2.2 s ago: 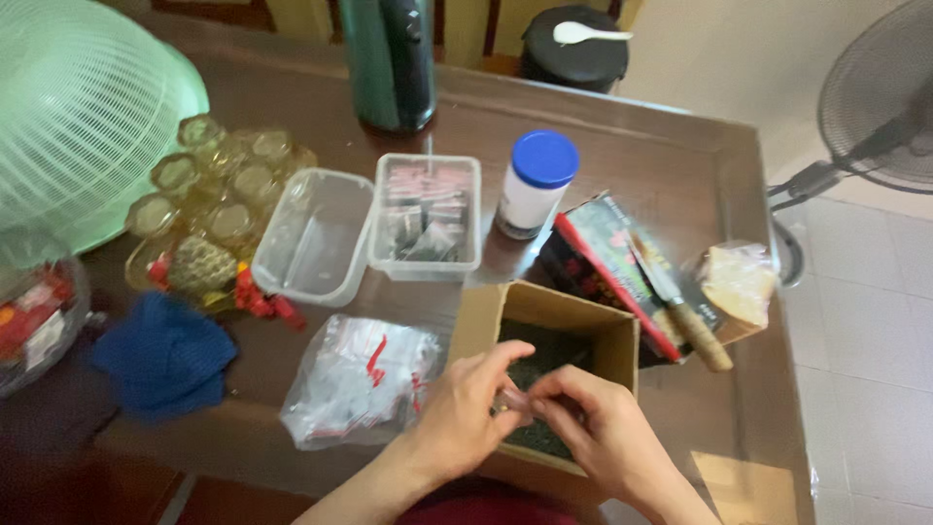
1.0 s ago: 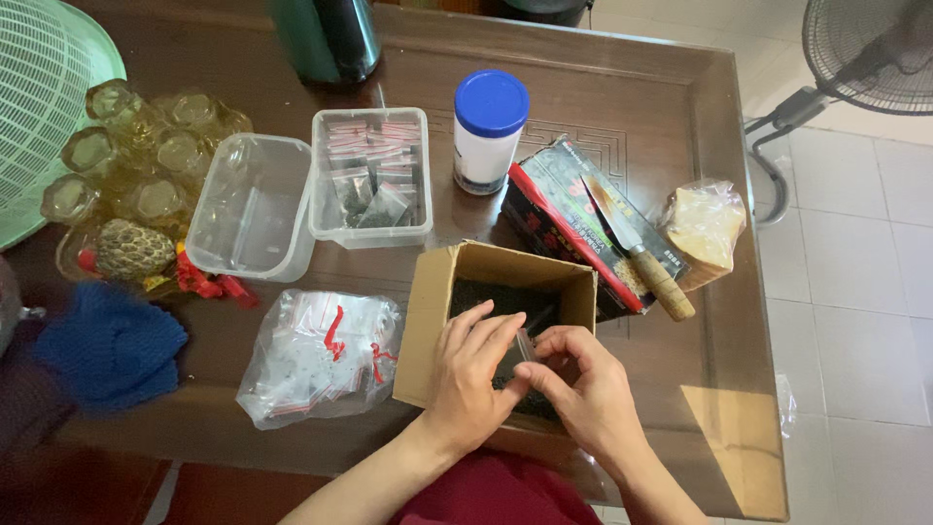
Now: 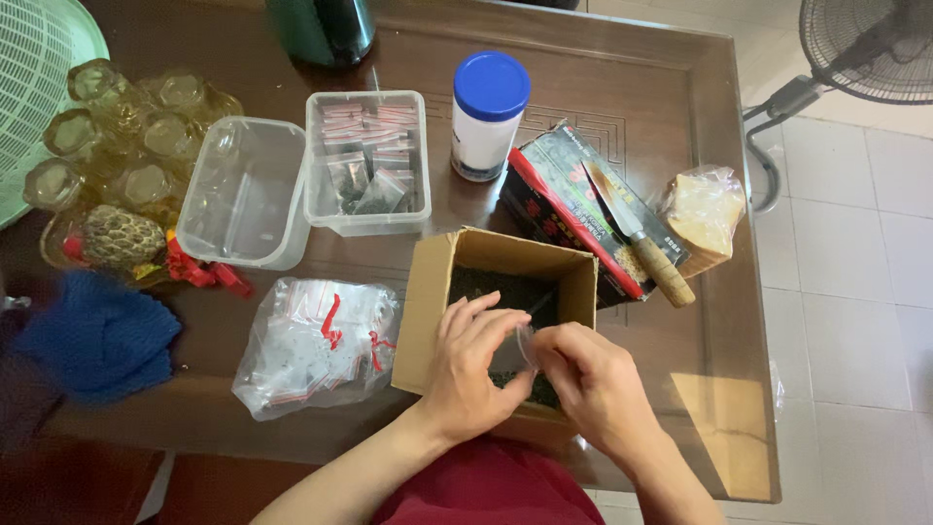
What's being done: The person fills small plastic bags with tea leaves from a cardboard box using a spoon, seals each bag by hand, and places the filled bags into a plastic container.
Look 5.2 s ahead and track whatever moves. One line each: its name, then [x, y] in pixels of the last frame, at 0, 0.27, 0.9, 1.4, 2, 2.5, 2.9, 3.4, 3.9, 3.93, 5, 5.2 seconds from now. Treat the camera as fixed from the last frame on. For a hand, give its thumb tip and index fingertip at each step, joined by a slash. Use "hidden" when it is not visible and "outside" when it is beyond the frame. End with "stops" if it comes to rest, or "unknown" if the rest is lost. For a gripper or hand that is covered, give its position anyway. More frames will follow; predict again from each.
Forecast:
small clear zip bag: [525, 347] [527, 357] [516, 347] [511, 352] [477, 327] [477, 325] [473, 324] [471, 323] [468, 321] [468, 322] [458, 315] [454, 312]
gold spoon with green handle: [538, 306] [538, 306] [538, 306] [538, 306] [470, 351] hidden hidden hidden hidden hidden [522, 364] [514, 370]
left hand: [527, 370]/[524, 318] [525, 380]/[527, 334] [522, 387]/[515, 329] [522, 375]/[510, 332] [498, 337]/[477, 304] [497, 335]/[474, 304] [494, 333]/[473, 304] [493, 331]/[471, 302] [491, 331]/[471, 304] [491, 330]/[471, 304] [483, 328]/[462, 297] [482, 324]/[459, 295]
right hand: [545, 354]/[542, 344] [549, 381]/[528, 359] [530, 386]/[522, 357] [543, 384]/[522, 340] [522, 301]/[528, 302] [514, 310]/[514, 305] [558, 334]/[562, 333] [554, 351]/[555, 348] [557, 369]/[544, 363] [556, 368]/[544, 361] [557, 369]/[528, 351] [565, 373]/[535, 354]

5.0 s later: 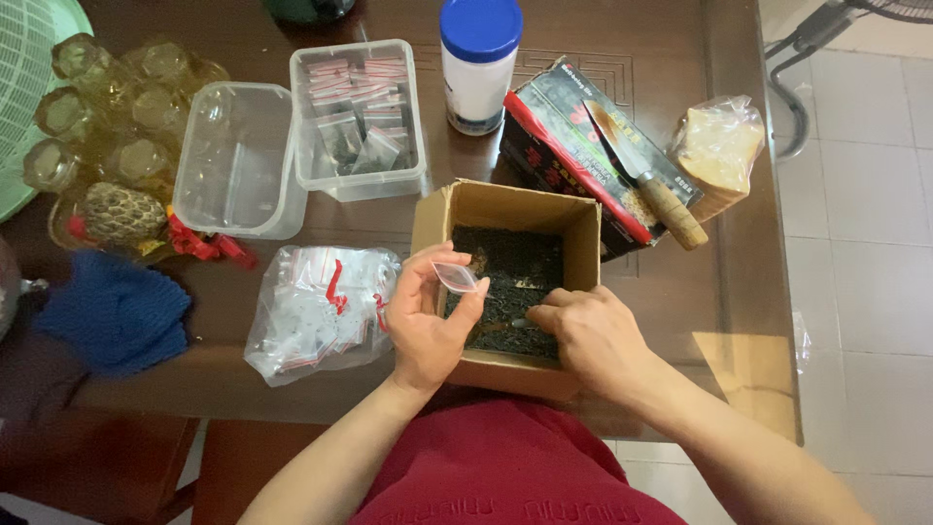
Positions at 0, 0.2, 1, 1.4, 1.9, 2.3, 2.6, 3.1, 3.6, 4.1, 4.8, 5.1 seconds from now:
small clear zip bag: [455, 279] [452, 276] [465, 292] [456, 279] [446, 273] [449, 275] [481, 290] [503, 298] stops
gold spoon with green handle: [519, 322] [510, 327] [561, 306] [517, 293] [516, 288] [548, 306] [566, 295] [586, 289] [578, 301] [576, 299] [573, 297] [572, 289]
left hand: [482, 291]/[458, 260] [481, 287]/[455, 258] [485, 301]/[461, 268] [478, 285]/[453, 257] [470, 279]/[447, 254] [475, 285]/[451, 257] [496, 302]/[480, 265] [519, 309]/[500, 274] stops
right hand: [562, 331]/[532, 315] [570, 334]/[539, 317] [627, 331]/[620, 315] [574, 298]/[564, 288] [553, 318]/[522, 305] [606, 316]/[591, 303] [631, 321]/[622, 301] [663, 326]/[655, 304] [653, 342]/[643, 318] [657, 338]/[638, 311] [653, 336]/[639, 311] [649, 333]/[639, 304]

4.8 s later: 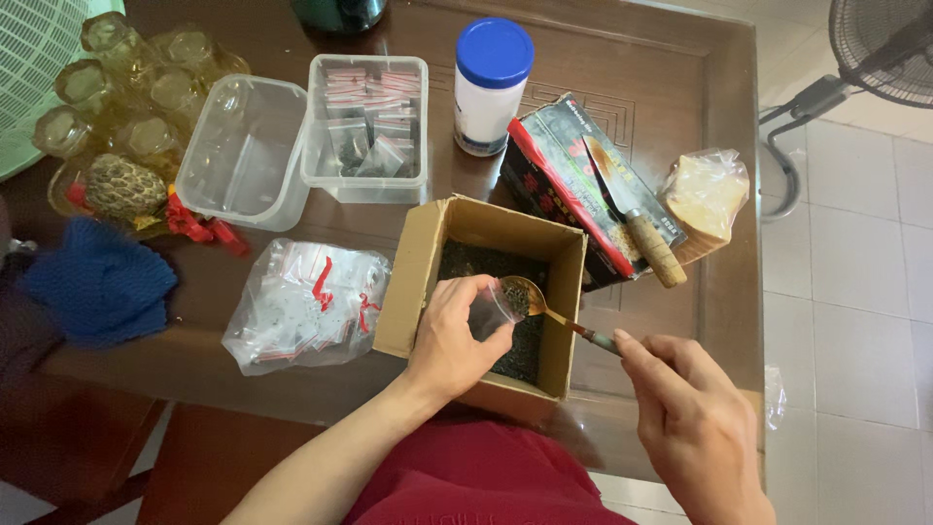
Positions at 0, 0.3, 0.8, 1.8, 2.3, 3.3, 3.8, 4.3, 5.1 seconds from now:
small clear zip bag: [493, 309] [491, 310] [490, 310] [487, 308] [486, 308] [499, 329] [512, 313] [502, 294] [389, 157]
gold spoon with green handle: [561, 319] [561, 311] [560, 305] [557, 316] [573, 291] [513, 299] [488, 302] stops
left hand: [507, 324]/[494, 286] [506, 324]/[493, 288] [504, 323]/[490, 290] [504, 323]/[487, 288] [503, 322]/[486, 288] [524, 357]/[510, 301] [509, 339]/[519, 312] [501, 318]/[505, 290] [394, 193]/[398, 193]
right hand: [633, 364]/[623, 338] [630, 361]/[623, 331] [628, 360]/[623, 330] [616, 371]/[616, 341] [622, 357]/[622, 327] [525, 334]/[527, 328] [545, 296]/[550, 300] [531, 286]/[535, 278] [399, 149]/[391, 144]

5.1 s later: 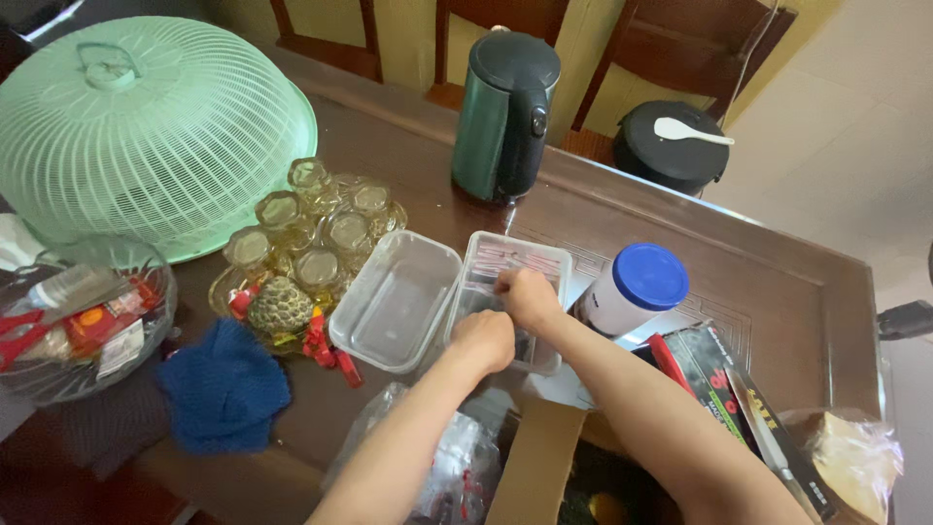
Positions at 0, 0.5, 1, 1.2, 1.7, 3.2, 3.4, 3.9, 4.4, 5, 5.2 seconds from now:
small clear zip bag: hidden hidden hidden hidden hidden outside outside outside [620, 515] [607, 490] [607, 489]
large plastic bag of empty zip bags: [430, 467] [430, 467] [430, 467] [430, 467] [401, 458] [411, 466] stops
left hand: [497, 341]/[498, 338] [500, 342]/[488, 341] [504, 332]/[491, 332] [501, 336]/[491, 334] [409, 489]/[410, 484] outside/[634, 502] outside/[663, 506] outside/[635, 515] outside/[619, 485] [625, 521]/[605, 459] [623, 518]/[603, 459]
right hand: [505, 294]/[498, 287] [508, 316]/[512, 302] [515, 286]/[516, 278] [511, 297]/[510, 283] [466, 458]/[452, 455] outside outside outside outside/[672, 504] outside outside

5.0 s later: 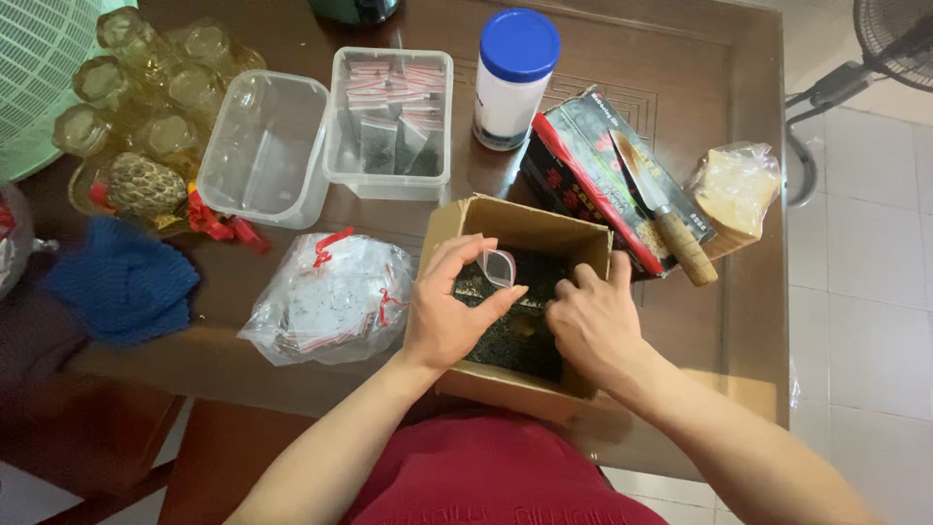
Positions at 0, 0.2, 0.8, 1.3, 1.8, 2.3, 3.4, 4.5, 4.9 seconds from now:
small clear zip bag: [497, 270] [497, 270] [494, 268] [480, 257] [492, 263] [494, 267] [512, 294] [498, 271] [504, 272]
gold spoon with green handle: hidden hidden hidden [501, 336] [523, 330] [547, 324] [592, 307] [549, 305] [538, 315]
left hand: [516, 292]/[492, 244] [516, 290]/[490, 244] [514, 289]/[488, 245] [503, 280]/[481, 235] [512, 284]/[487, 238] [515, 289]/[489, 240] [530, 314]/[510, 267] [517, 289]/[492, 242] [524, 290]/[498, 245]
right hand: [567, 316]/[565, 317] [565, 327]/[563, 327] [525, 338]/[519, 332] [540, 338]/[530, 328] [525, 323]/[513, 326] [582, 335]/[576, 319] [638, 336]/[637, 317] [611, 331]/[587, 298] [532, 333]/[527, 332]

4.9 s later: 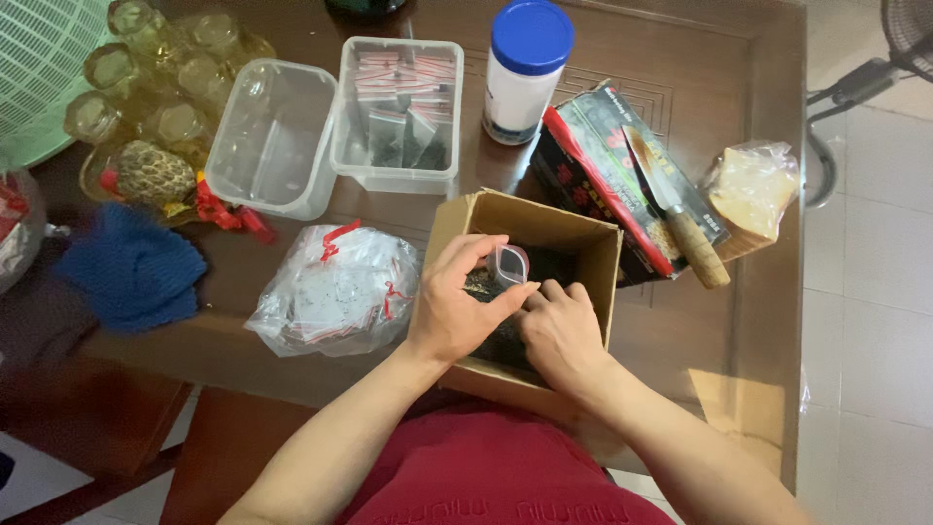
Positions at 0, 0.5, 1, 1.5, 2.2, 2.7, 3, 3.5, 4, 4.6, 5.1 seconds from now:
small clear zip bag: [509, 267] [504, 265] [500, 262] [514, 277] [525, 294] [528, 295] [530, 301] [542, 299] [541, 322] [531, 319] [539, 276]
gold spoon with green handle: [543, 312] [529, 324] [515, 337] [607, 309] [590, 290] [609, 278] [580, 317] hidden hidden hidden hidden
left hand: [529, 286]/[503, 240] [523, 282]/[498, 237] [520, 280]/[496, 236] [531, 296]/[509, 247] [548, 313]/[525, 266] [547, 312]/[524, 266] [548, 318]/[527, 270] [547, 339]/[538, 275] [542, 325]/[551, 320] [542, 312]/[552, 321] [515, 287]/[514, 257]
right hand: [536, 330]/[531, 328] [534, 338]/[516, 334] [547, 347]/[536, 332] [666, 335]/[662, 312] [645, 322]/[636, 299] [660, 315]/[648, 290] [598, 325]/[593, 291] [587, 300]/[582, 299] [573, 305]/[570, 303] [563, 309]/[563, 309] [581, 275]/[576, 269]

